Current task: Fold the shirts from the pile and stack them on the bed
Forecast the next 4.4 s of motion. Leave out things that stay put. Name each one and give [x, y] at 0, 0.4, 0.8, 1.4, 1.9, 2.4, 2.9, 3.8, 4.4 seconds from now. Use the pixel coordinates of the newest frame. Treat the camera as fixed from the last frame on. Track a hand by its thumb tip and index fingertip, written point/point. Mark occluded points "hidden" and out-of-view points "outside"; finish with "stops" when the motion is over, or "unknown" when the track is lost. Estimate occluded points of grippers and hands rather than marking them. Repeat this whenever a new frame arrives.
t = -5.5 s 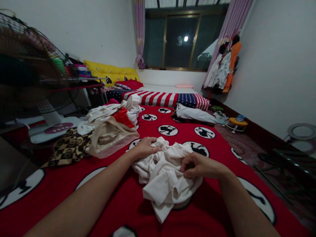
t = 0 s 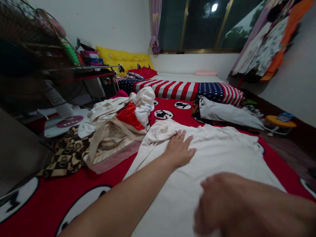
white T-shirt with pastel lettering: [202, 170] [200, 181] [192, 181] [194, 176] [194, 171] [191, 170] [196, 176] [191, 178] [192, 179]
left hand: [194, 149]/[191, 136] [190, 145]/[186, 134] [168, 124]/[169, 117] [173, 124]/[171, 117] [171, 122]/[168, 120] [168, 118]/[168, 117] [201, 142]/[198, 131] [197, 138]/[198, 131] [197, 139]/[198, 131]

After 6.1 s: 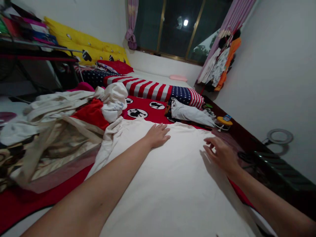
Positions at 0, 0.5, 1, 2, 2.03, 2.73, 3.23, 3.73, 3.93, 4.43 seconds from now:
white T-shirt with pastel lettering: [170, 178] [170, 182] [166, 188] [166, 193] [165, 194] [171, 185] [176, 185] [190, 185] [191, 177] [185, 176]
left hand: [170, 137]/[170, 129] [158, 150]/[159, 139] [128, 157]/[129, 151] [124, 162]/[129, 147] [118, 168]/[125, 151] [74, 232]/[66, 231] outside/[80, 224] outside/[179, 213] [178, 181]/[179, 178] [161, 146]/[161, 139]
right hand: [205, 146]/[204, 142] [200, 160]/[197, 161] [171, 156]/[168, 155] [173, 156]/[170, 155] [172, 156]/[170, 155] [114, 136]/[119, 135] [125, 130]/[126, 126] [170, 119]/[169, 124] [175, 126]/[172, 125] [156, 141]/[156, 137]

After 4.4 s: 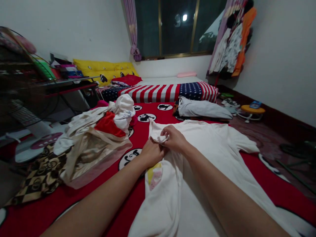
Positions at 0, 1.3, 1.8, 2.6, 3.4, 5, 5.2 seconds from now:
white T-shirt with pastel lettering: [197, 174] [196, 186] [204, 208] [193, 187] [190, 170] stops
left hand: [168, 146]/[169, 139] [160, 152]/[157, 139] [132, 209]/[145, 185] [160, 138]/[164, 132] [157, 127]/[161, 122] [171, 142]/[172, 133] [174, 148]/[175, 137]
right hand: [163, 141]/[162, 137] [180, 135]/[185, 128] outside [194, 156]/[194, 151] unknown

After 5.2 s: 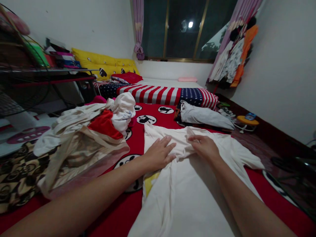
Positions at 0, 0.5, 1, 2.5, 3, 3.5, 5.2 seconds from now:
white T-shirt with pastel lettering: [190, 181] [188, 179] [190, 185] [198, 192] [197, 187] [190, 190] [183, 208]
left hand: [175, 157]/[176, 145] [164, 141]/[158, 131] [161, 140]/[156, 130] [189, 157]/[187, 147] [192, 159]/[189, 146] [186, 144]/[183, 134] [166, 137]/[168, 133]
right hand: [192, 141]/[189, 139] [198, 140]/[194, 134] [180, 147]/[183, 150] [227, 164]/[225, 166] [247, 153]/[252, 157] [210, 121]/[214, 126] outside

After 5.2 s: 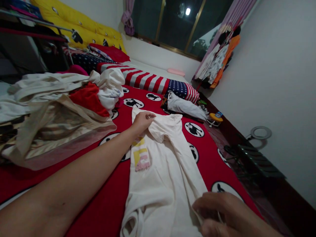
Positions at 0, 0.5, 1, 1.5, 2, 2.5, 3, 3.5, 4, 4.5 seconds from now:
white T-shirt with pastel lettering: [163, 171] [163, 162] [164, 157] [163, 162] [165, 174] [163, 174] [162, 171] [160, 165] [160, 157] [161, 160]
left hand: [154, 119]/[156, 116] [150, 125]/[155, 123] [149, 126]/[155, 125] [148, 125]/[153, 123] [150, 135]/[154, 128] [150, 143]/[155, 134] [149, 123]/[154, 123] [154, 118]/[157, 115] [154, 118]/[152, 118] [160, 126]/[162, 120]
right hand: [198, 219]/[198, 216] [183, 131]/[182, 130] [180, 112]/[179, 114] [169, 121]/[169, 120] [201, 168]/[192, 165] [197, 212]/[201, 207] [198, 215]/[194, 209] [182, 130]/[180, 127] [178, 114]/[177, 115] [171, 119]/[170, 113]

